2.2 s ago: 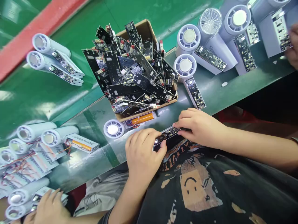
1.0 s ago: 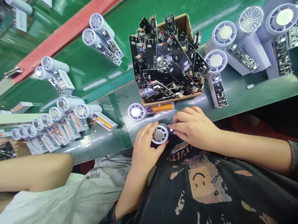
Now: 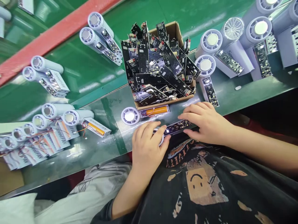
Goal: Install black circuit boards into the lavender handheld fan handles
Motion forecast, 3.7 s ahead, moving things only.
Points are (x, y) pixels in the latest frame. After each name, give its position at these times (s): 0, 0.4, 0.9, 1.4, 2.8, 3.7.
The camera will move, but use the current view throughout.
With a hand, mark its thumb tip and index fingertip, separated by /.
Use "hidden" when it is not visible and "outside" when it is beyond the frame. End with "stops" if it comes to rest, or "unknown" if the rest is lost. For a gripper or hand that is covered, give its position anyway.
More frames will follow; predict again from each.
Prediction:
lavender handheld fan with circuit board: (169, 131) (168, 131) (170, 130) (171, 131) (167, 135) (162, 135)
left hand: (167, 134)/(165, 128) (167, 135)/(167, 129) (166, 134)/(166, 131) (168, 133)/(169, 131) (167, 136)/(170, 132) (125, 141)/(120, 132)
right hand: (184, 128)/(179, 120) (182, 126)/(178, 124) (186, 127)/(181, 123) (185, 129)/(185, 127) (177, 131)/(178, 124) (177, 135)/(175, 127)

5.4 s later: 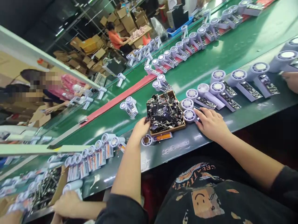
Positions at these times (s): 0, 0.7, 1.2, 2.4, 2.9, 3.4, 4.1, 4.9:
lavender handheld fan with orange battery: (155, 139) (155, 139) (158, 153) (161, 146) (161, 146) (161, 146) (164, 149) (162, 151)
black circuit board: hidden hidden hidden (159, 161) (156, 148) (146, 137) (165, 157) (158, 158)
left hand: (149, 121)/(149, 117) (141, 131)/(139, 127) (153, 160)/(149, 148) (157, 162)/(160, 156) (154, 150)/(156, 144) (143, 141)/(146, 136) (170, 155)/(168, 155) (163, 158)/(164, 158)
right hand: (197, 121)/(194, 110) (195, 123)/(194, 110) (163, 132)/(165, 132) (170, 137)/(166, 137) (160, 121)/(158, 122) (165, 130)/(160, 126) (171, 155)/(170, 156) (163, 157)/(161, 155)

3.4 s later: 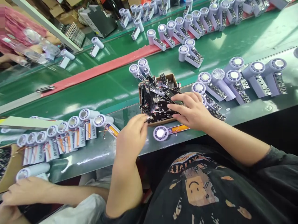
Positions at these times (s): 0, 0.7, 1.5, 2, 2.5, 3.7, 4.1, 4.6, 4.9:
lavender handheld fan with orange battery: (169, 131) (168, 135) (166, 136) (166, 137) (168, 140) (165, 137) (165, 136) (167, 136) (168, 138)
black circuit board: (149, 119) (166, 143) (160, 144) (160, 143) (160, 143) (161, 150) (163, 151) (163, 148) (164, 149)
left hand: (145, 123)/(149, 117) (173, 142)/(169, 142) (167, 144)/(165, 144) unknown
right hand: (175, 114)/(169, 108) (176, 141)/(173, 143) (167, 143)/(163, 141) (168, 142)/(167, 143) (168, 142)/(167, 142) (166, 143)/(171, 147) (164, 142)/(170, 148) (168, 141)/(168, 140) (177, 140)/(174, 142)

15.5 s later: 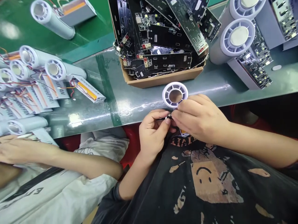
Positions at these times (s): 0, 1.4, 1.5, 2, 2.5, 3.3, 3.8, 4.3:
black circuit board: (167, 118) (167, 116) (167, 116) (172, 125) (170, 125) hidden hidden (163, 119)
left hand: (172, 118)/(168, 115) (168, 116)/(163, 112) (168, 117)/(163, 113) (176, 126)/(173, 119) (173, 126)/(167, 114) (175, 131)/(188, 129) (171, 123)/(182, 118) (173, 119)/(171, 112)
right hand: (172, 118)/(177, 119) (186, 116)/(181, 114) (185, 119)/(180, 118) (187, 120)/(183, 121) (182, 113)/(172, 111) (178, 108)/(174, 111) (178, 113)/(179, 114) (178, 105)/(177, 107)

